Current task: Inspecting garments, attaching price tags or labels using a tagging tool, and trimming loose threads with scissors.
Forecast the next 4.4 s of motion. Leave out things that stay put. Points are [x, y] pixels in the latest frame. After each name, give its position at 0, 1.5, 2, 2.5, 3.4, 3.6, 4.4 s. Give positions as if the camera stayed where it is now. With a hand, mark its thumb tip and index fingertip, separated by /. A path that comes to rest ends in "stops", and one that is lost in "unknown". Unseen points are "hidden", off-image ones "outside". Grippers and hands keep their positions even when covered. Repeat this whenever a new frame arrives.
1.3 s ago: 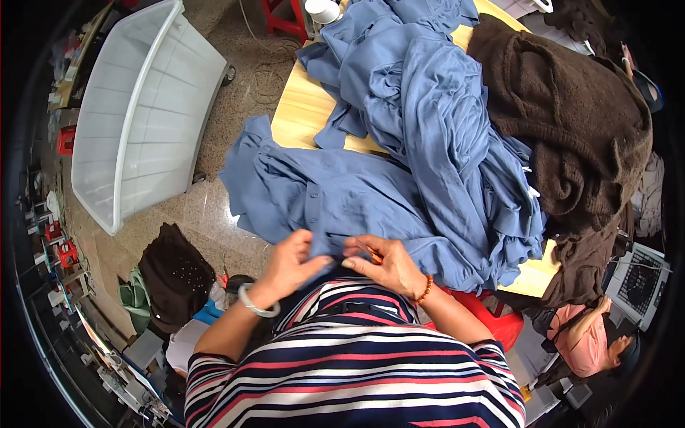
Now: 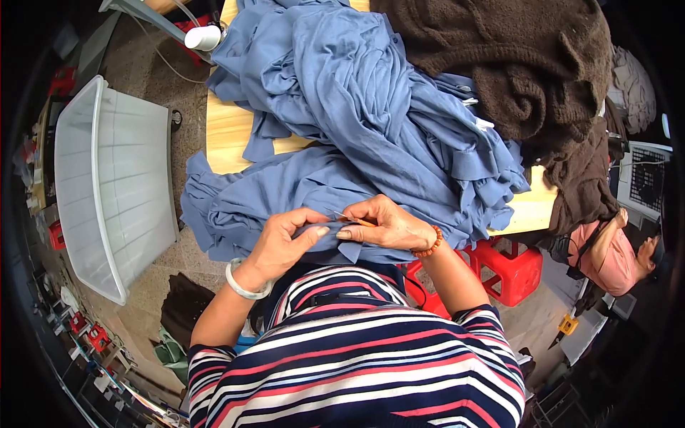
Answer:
orange-handled thread snips: [359, 221] [359, 213] [378, 197] [335, 219] [364, 196] [355, 182] [325, 214]
left hand: [324, 233]/[327, 222] [317, 227]/[321, 216] [306, 229]/[309, 216] [302, 216]/[312, 210] [308, 228]/[308, 222] [303, 220]/[309, 215] [292, 209]/[306, 206]
right hand: [341, 236]/[348, 238] [345, 228]/[361, 220] [354, 205]/[362, 208] [335, 235]/[348, 220] [344, 205]/[362, 209] [342, 196]/[355, 188] [326, 226]/[341, 220]

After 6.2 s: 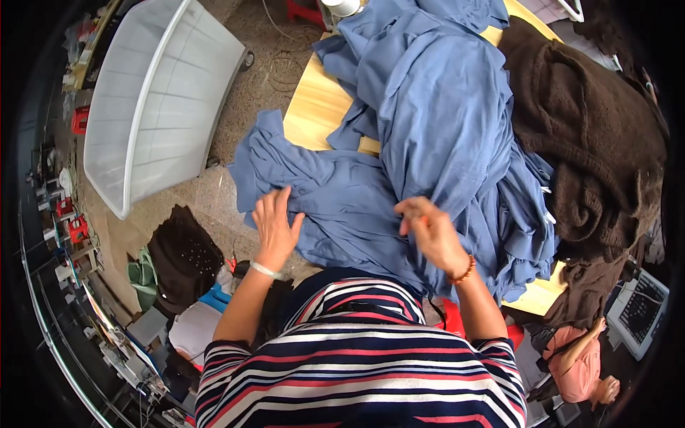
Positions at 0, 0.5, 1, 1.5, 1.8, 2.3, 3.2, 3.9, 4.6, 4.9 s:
orange-handled thread snips: [421, 221] [371, 249] [402, 246] [428, 233] [437, 230] [436, 223] [424, 235] [424, 214] [397, 240] [397, 241]
blue collared shirt: [337, 209] [339, 211] [359, 214] [381, 219] [391, 235] [396, 236] [397, 229] [391, 232] [400, 228] [400, 227]
left hand: [303, 215]/[291, 193] [314, 237]/[311, 227] [356, 223]/[368, 195] [360, 222]/[345, 232] [372, 240]/[375, 230] [382, 235]/[390, 231] [384, 235]/[390, 230] [374, 240]/[379, 235] [368, 228]/[380, 224] [370, 228]/[379, 224]
right hand: [416, 207]/[405, 206] [353, 263]/[357, 244] [386, 245]/[385, 239] [418, 242]/[419, 225] [420, 238]/[413, 241] [424, 230]/[438, 210] [412, 238]/[422, 223] [413, 224]/[424, 211] [394, 254]/[411, 247] [395, 253]/[412, 250]

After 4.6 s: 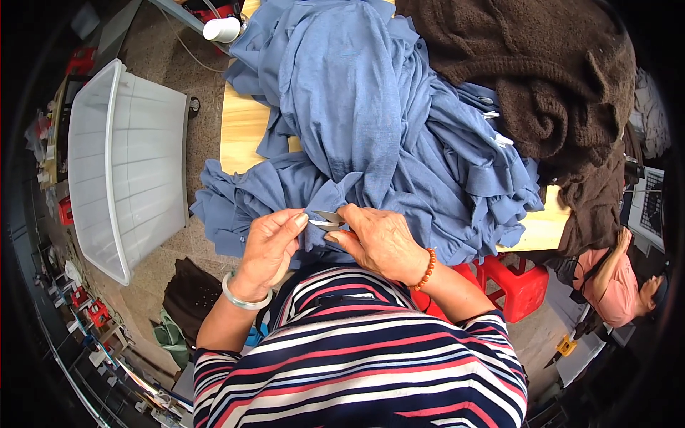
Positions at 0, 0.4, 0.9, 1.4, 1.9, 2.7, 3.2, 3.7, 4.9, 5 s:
orange-handled thread snips: [333, 221] [333, 222] [357, 200] [371, 196] [343, 202] [352, 200] [356, 213] [297, 69] [367, 228] [368, 226]
blue collared shirt: [332, 209] [333, 208] [331, 211] [329, 214] [326, 213] [330, 212] [327, 217] [291, 146] [341, 97] [341, 97]
blue collared shirt: hidden hidden hidden hidden hidden hidden hidden [254, 225] [318, 246] [326, 243]
left hand: [299, 219]/[311, 212] [302, 218]/[313, 211] [305, 218]/[314, 210] [305, 224]/[304, 219] [310, 218]/[316, 216] [311, 217]/[316, 217] [301, 219]/[293, 205] [223, 141]/[222, 137] [317, 237]/[315, 209] [324, 230]/[324, 211]
right hand: [335, 236]/[350, 223] [335, 234]/[352, 227] [346, 218]/[356, 203] [350, 205]/[371, 208] [343, 217]/[353, 194] [346, 216]/[358, 203] [354, 225]/[367, 218] [286, 85]/[281, 91] [347, 240]/[356, 243] [353, 239]/[356, 239]

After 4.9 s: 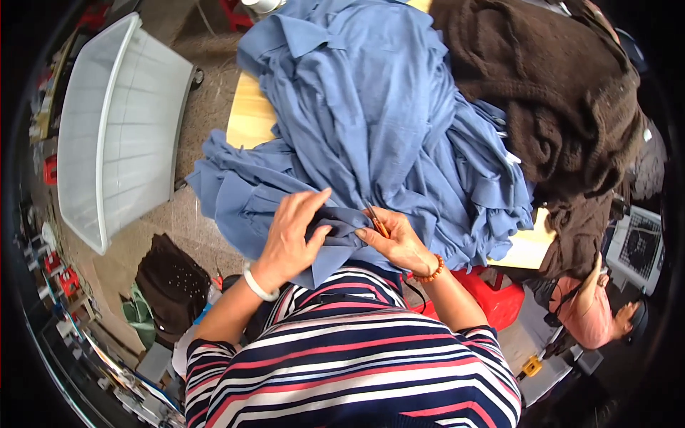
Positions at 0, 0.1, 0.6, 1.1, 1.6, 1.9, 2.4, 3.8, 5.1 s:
orange-handled thread snips: [377, 221] [379, 219] [395, 200] [376, 191] [388, 206] [393, 197] [390, 194] [375, 212] [352, 206]
blue collared shirt: [326, 233] [336, 231] [350, 211] [330, 197] [361, 212] [351, 215] [354, 215] [354, 210] [343, 208]
left hand: [325, 225]/[328, 195] [333, 218]/[337, 198] [310, 203]/[313, 207] [343, 223]/[340, 208] [349, 226]/[352, 209] [338, 200]/[344, 189] [354, 213]/[357, 208] [352, 206]/[358, 202] [330, 202]/[338, 201]
right hand: [356, 231]/[363, 235] [363, 230]/[366, 231] [392, 211]/[389, 204] [362, 197]/[358, 195] [373, 213]/[369, 201] [375, 203]/[376, 216] [374, 203]/[385, 222] [369, 225]/[386, 222] [352, 222]/[368, 219]

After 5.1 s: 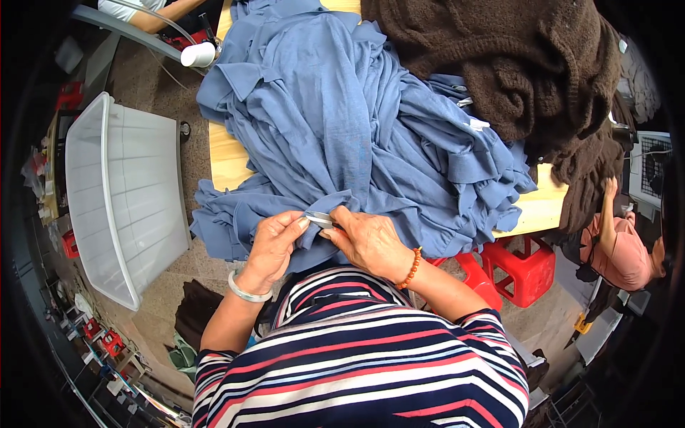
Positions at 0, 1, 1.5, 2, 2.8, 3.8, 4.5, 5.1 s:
orange-handled thread snips: [324, 219] [350, 192] [318, 221] [327, 215] [346, 153] [322, 254] [345, 213] [375, 196]
blue collared shirt: [319, 223] [320, 214] [312, 218] [315, 222] [309, 216] [334, 115] stops
blue collared shirt: hidden hidden hidden hidden [235, 240] [254, 243] [285, 235] [302, 228]
left hand: [303, 221]/[312, 217] [306, 219]/[313, 217] [294, 218]/[305, 217] [299, 222]/[309, 221] [252, 162]/[254, 165] [279, 256]/[279, 255] [289, 233]/[286, 218] [245, 224]/[252, 214]
right hand: [328, 234]/[343, 227] [337, 201]/[347, 186] [323, 231]/[335, 224] [327, 230]/[339, 219] [342, 164]/[355, 180] [310, 274]/[307, 252] [330, 228]/[317, 218] [357, 212]/[354, 211]

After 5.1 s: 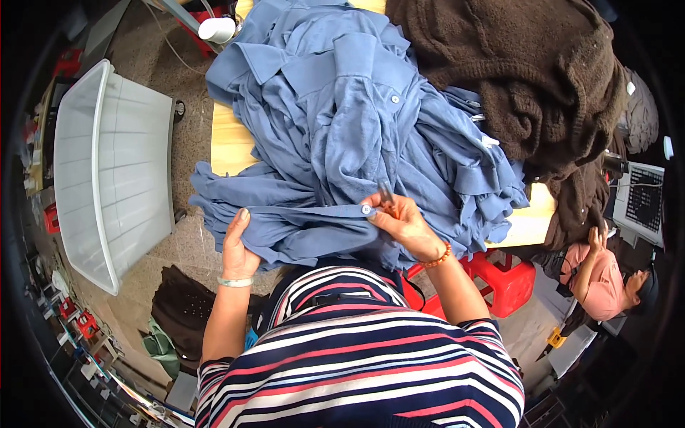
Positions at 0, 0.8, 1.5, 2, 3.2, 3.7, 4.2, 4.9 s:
orange-handled thread snips: [387, 199] [394, 197] [371, 205] [372, 202] [356, 209] [382, 192] [383, 182] [342, 212]
blue collared shirt: [316, 225] [369, 215] [374, 198] [372, 198] [359, 194] [360, 197] [358, 203] [351, 198]
left hand: [246, 213]/[253, 203] [357, 216]/[361, 207] [346, 202]/[356, 194] [346, 207]/[354, 200] [331, 206]/[337, 203] [337, 205]/[342, 205] [328, 226]/[331, 223] [324, 216]/[332, 212]
right hand: [368, 213]/[364, 212] [375, 217]/[377, 219] [370, 224]/[383, 207] [373, 220]/[382, 209] [357, 225]/[371, 213] [369, 206]/[378, 182] [363, 191]/[379, 192] [347, 224]/[361, 218]

